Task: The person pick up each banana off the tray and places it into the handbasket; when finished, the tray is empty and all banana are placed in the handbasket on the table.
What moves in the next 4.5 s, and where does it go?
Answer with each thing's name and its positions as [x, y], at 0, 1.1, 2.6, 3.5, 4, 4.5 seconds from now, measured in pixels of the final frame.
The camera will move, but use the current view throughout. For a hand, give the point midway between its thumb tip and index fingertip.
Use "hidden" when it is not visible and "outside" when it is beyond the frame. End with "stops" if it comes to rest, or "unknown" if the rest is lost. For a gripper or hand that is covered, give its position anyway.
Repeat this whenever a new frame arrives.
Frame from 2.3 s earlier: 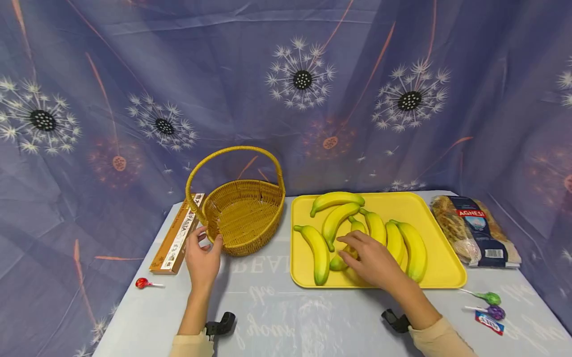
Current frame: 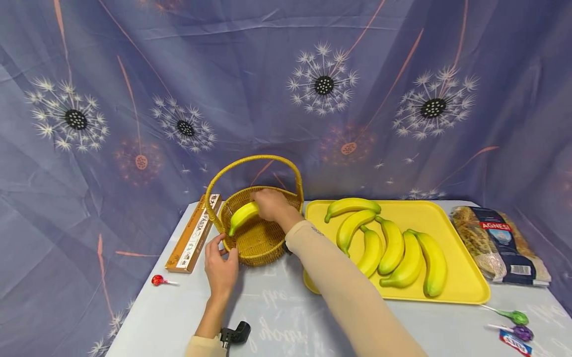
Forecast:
yellow banana: [350, 224] [350, 224] [350, 224] [337, 224] [307, 210] [276, 207]
right hand: [254, 206] [253, 220] [350, 217] [341, 221] [314, 211] [280, 208]

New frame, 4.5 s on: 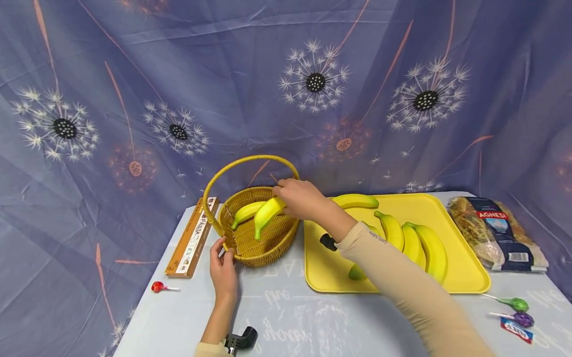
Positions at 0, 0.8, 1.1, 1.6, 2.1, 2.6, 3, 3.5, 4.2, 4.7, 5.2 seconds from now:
yellow banana: [272, 207] [245, 210] [245, 212] [252, 222] [253, 223] [257, 236] stops
yellow banana: [359, 270] [359, 270] [359, 270] [359, 270] [359, 270] [359, 270] [359, 270] [359, 270] [371, 266] [354, 251] [305, 232]
wicker basket with handle: [259, 226] [259, 226] [259, 226] [259, 226] [259, 226] [261, 227] [258, 229] [257, 239] stops
left hand: [224, 245] [227, 245] [227, 245] [227, 246] [227, 245] [229, 245] [232, 254] [226, 265] [217, 247] stops
right hand: [277, 208] [251, 206] [248, 209] [250, 211] [251, 216] [260, 215] [285, 211] [352, 219] [374, 262] [346, 252] [300, 236]

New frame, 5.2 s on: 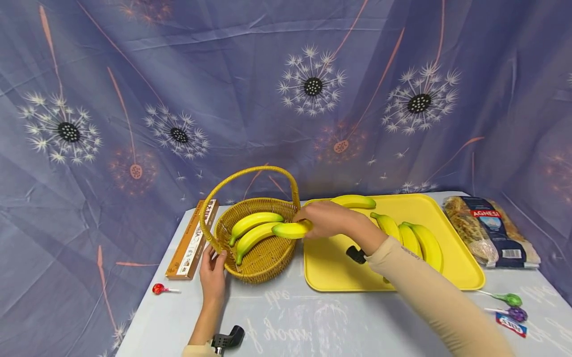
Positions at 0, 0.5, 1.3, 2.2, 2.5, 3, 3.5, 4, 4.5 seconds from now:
yellow banana: [304, 229] [273, 229] [254, 267] [268, 261] stops
yellow banana: [350, 201] [350, 201] [350, 201] [350, 201] [350, 201] [350, 201] [344, 204] [337, 207] [327, 213]
right hand: [299, 236] [273, 236] [262, 265] [255, 261] [262, 240] [311, 204] [345, 202] [337, 207] [322, 214]

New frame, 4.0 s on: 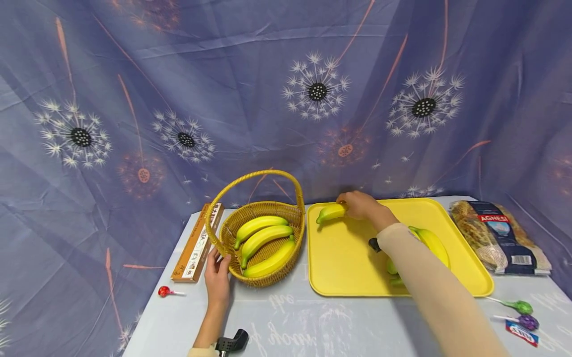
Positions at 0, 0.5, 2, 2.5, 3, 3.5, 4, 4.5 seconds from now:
yellow banana: [341, 210] [331, 215] [257, 244] [262, 249] [258, 251] [258, 250] [260, 249] [268, 243]
right hand: [341, 211] [326, 217] [265, 240] [262, 244] [256, 253] [258, 250] [257, 248] [250, 232]

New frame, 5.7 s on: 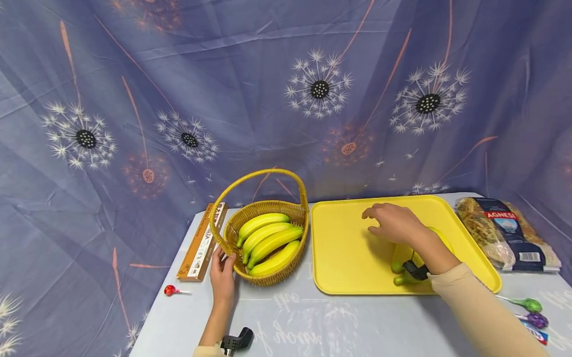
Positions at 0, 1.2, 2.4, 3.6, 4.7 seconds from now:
yellow banana: [402, 252] [396, 243] [358, 239] [286, 215] [277, 213]
right hand: [367, 228] [392, 238] [353, 234] [278, 212] [276, 210]

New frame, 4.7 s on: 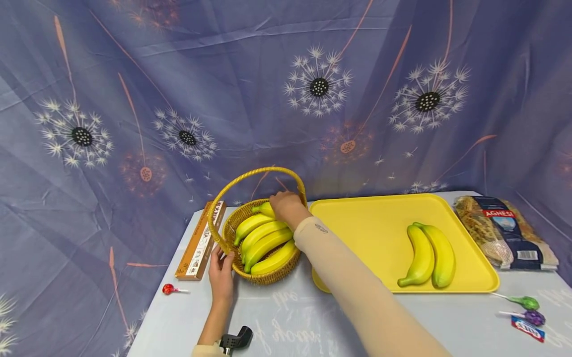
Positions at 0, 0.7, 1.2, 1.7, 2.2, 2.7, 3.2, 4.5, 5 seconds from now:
yellow banana: [423, 259] [423, 259] [423, 259] [423, 259] [423, 259] [423, 259] [429, 265] [369, 250] [329, 246]
right hand: [275, 209] [275, 209] [274, 208] [288, 214] [328, 220] [386, 233] [424, 247] [371, 250] [325, 238]

